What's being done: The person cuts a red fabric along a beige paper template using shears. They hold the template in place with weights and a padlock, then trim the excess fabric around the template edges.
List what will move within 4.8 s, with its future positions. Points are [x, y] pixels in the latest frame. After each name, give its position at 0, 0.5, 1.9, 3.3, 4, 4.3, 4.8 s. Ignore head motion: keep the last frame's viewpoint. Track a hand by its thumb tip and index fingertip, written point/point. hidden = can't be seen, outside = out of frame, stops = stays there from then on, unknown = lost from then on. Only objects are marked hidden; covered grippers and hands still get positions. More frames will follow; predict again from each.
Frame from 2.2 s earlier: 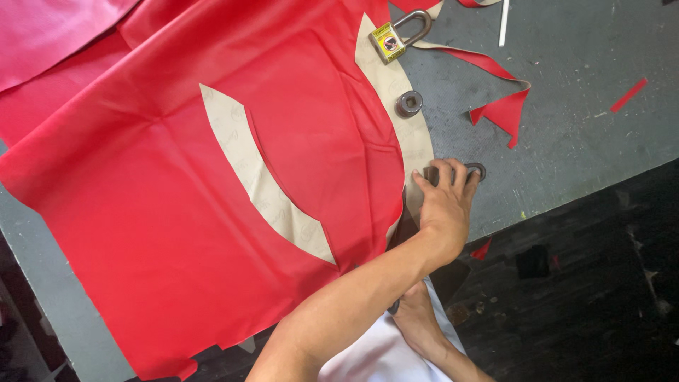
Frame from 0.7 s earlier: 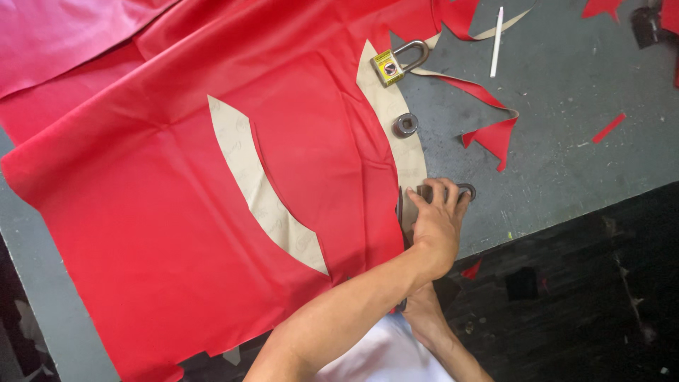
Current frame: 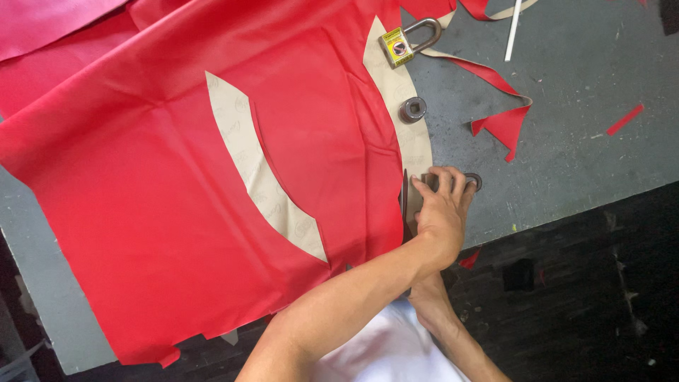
large dark metal shears: [406, 225] [408, 222] [410, 232] [422, 222] [424, 214] [419, 205] [422, 198]
left hand: [420, 221]/[471, 178] [437, 224]/[470, 180] [410, 126]/[428, 102] [435, 140]/[420, 112] [438, 134]/[429, 108] [363, 97]/[376, 75] [359, 106]/[373, 83]
right hand: [389, 276]/[396, 259] [397, 268]/[403, 263] [394, 260]/[396, 260] [407, 241]/[406, 240] [410, 235]/[414, 235] [414, 238]/[417, 239] [417, 230]/[419, 230]

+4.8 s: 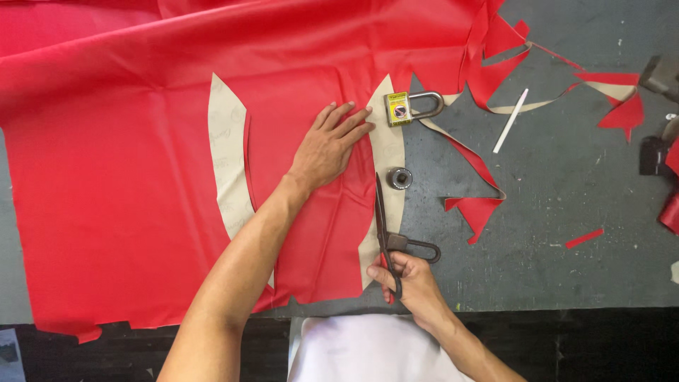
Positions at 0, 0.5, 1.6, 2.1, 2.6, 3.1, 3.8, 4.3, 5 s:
large dark metal shears: [384, 242] [384, 238] [385, 223] [386, 223] [384, 221] stops
right hand: [370, 270]/[373, 271] [370, 266]/[374, 267] [372, 249]/[376, 251] stops

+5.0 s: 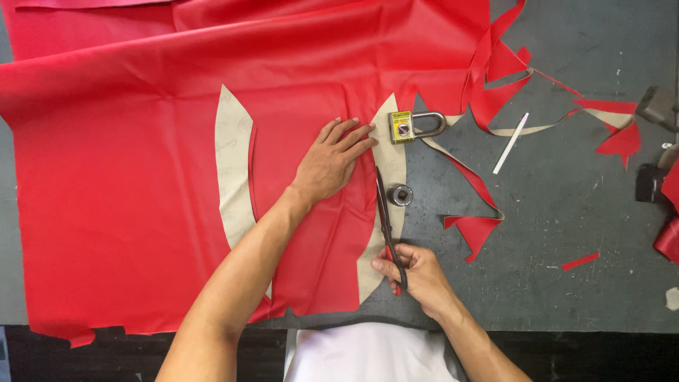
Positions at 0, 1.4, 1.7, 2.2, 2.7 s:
left hand: [354, 156]/[372, 141] [372, 136]/[382, 112] [372, 136]/[382, 109] [366, 135]/[377, 105] [368, 136]/[379, 104]

